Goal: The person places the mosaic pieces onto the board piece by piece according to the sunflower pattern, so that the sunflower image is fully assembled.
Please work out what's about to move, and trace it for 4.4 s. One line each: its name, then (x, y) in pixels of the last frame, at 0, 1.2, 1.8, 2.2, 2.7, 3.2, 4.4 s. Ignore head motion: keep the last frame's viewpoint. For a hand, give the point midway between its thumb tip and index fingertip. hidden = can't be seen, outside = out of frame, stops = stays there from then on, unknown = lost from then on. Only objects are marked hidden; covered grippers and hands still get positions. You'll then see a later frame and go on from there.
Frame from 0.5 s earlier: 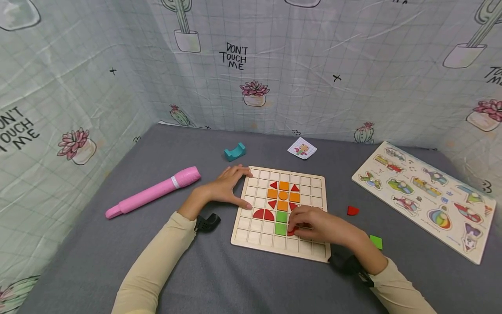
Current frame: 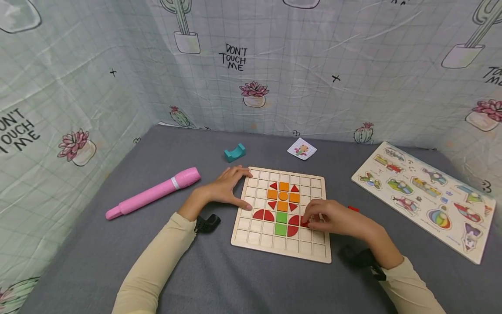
red quarter-circle mosaic piece: (354, 209) (352, 211) (345, 210) (341, 208) (325, 209) (302, 217) (271, 227)
right hand: (304, 228) (349, 212) (343, 212) (339, 210) (324, 212) (300, 220) (267, 231)

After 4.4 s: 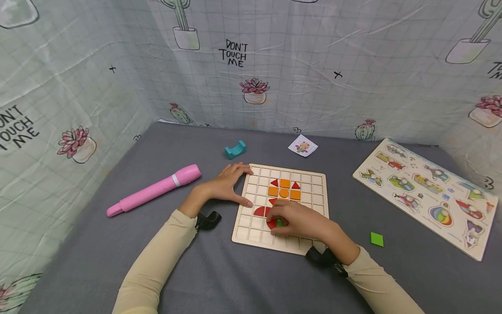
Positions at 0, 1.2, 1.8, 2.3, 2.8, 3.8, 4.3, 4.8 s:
green square mosaic piece: (377, 239) (377, 239) (377, 239) (377, 239) (377, 239) (368, 230) (351, 226) (330, 225)
right hand: (268, 228) (285, 228) (322, 224) (350, 220) (371, 235) (365, 234) (344, 229) (325, 229)

